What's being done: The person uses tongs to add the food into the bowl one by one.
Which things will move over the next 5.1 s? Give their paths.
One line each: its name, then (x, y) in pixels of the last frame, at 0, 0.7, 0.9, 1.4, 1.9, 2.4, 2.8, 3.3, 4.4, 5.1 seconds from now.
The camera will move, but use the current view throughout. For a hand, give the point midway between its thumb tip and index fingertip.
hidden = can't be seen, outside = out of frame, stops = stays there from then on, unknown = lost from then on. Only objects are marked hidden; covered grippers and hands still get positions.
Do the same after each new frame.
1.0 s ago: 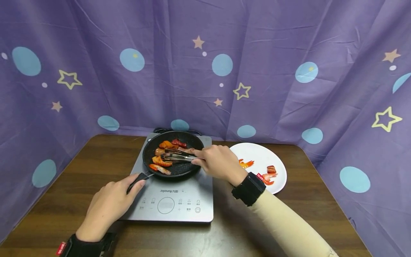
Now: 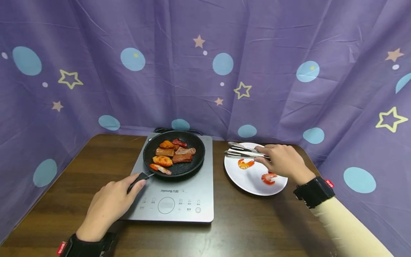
metal tongs: (248, 152) (263, 161) (263, 161) (264, 163) (264, 164) (263, 164) (260, 161) (236, 153) (195, 160) (193, 163)
yellow-orange shrimp: (245, 164) (245, 164) (244, 162) (244, 162) (244, 162) (243, 162) (240, 157) (213, 149) (176, 165) (174, 168)
right hand: (250, 155) (265, 164) (265, 165) (265, 168) (267, 169) (267, 167) (264, 166) (243, 157) (203, 160) (197, 164)

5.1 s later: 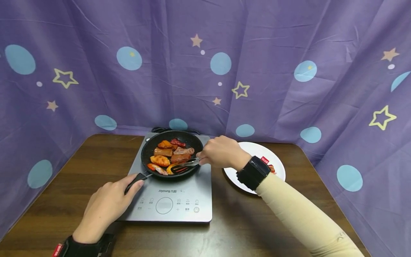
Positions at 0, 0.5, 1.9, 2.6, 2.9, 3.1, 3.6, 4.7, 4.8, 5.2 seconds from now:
metal tongs: (191, 163) (189, 164) (234, 145) (267, 153) (276, 159) (281, 163) (287, 168) (282, 171) stops
red and white shrimp: (266, 178) (266, 178) (266, 178) (266, 178) (266, 178) (266, 178) (266, 178) (260, 176) (257, 173) (256, 173)
right hand: (195, 164) (193, 164) (238, 148) (271, 157) (280, 161) (285, 165) (290, 170) (284, 174) stops

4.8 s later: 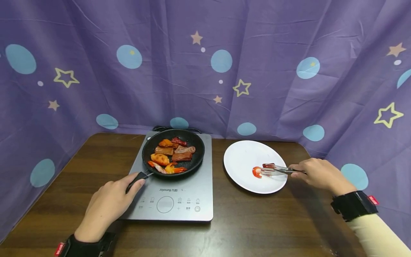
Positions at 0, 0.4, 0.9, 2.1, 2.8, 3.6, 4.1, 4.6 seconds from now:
metal tongs: (283, 170) (282, 170) (279, 169) (226, 148) (204, 152) (198, 155) (199, 153) (191, 157)
red and white shrimp: (259, 172) (258, 172) (255, 171) (201, 151) (185, 161) (179, 165) stops
right hand: (285, 173) (283, 172) (282, 172) (233, 151) (212, 153) (201, 155) (203, 152) (195, 156)

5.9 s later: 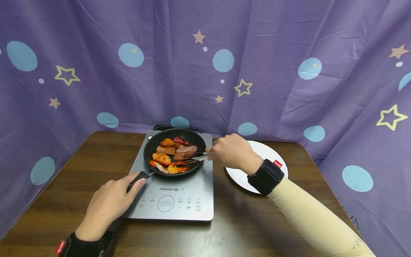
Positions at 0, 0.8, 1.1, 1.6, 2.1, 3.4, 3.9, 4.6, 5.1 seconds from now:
metal tongs: (199, 156) (200, 156) (202, 154) (231, 144) (279, 153) (286, 164) (282, 163) (277, 162) (276, 161)
small striped pork belly chunk: hidden hidden hidden (272, 168) (272, 168) (270, 166) (264, 163) (260, 161) (261, 158)
right hand: (204, 157) (210, 154) (212, 154) (239, 146) (282, 155) (288, 167) (285, 168) (279, 165) (280, 167)

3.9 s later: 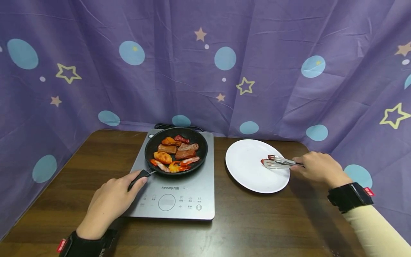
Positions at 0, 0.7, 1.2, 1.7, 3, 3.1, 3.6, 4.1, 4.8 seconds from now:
metal tongs: (284, 163) (279, 161) (278, 160) (277, 160) (209, 144) (207, 144) (207, 142) (210, 140) (244, 135)
small striped pork belly chunk: (266, 162) (262, 160) (263, 157) (261, 157) (197, 151) stops
right hand: (287, 167) (281, 164) (282, 166) (281, 164) (217, 138) (215, 137) (213, 133) (219, 132) (247, 137)

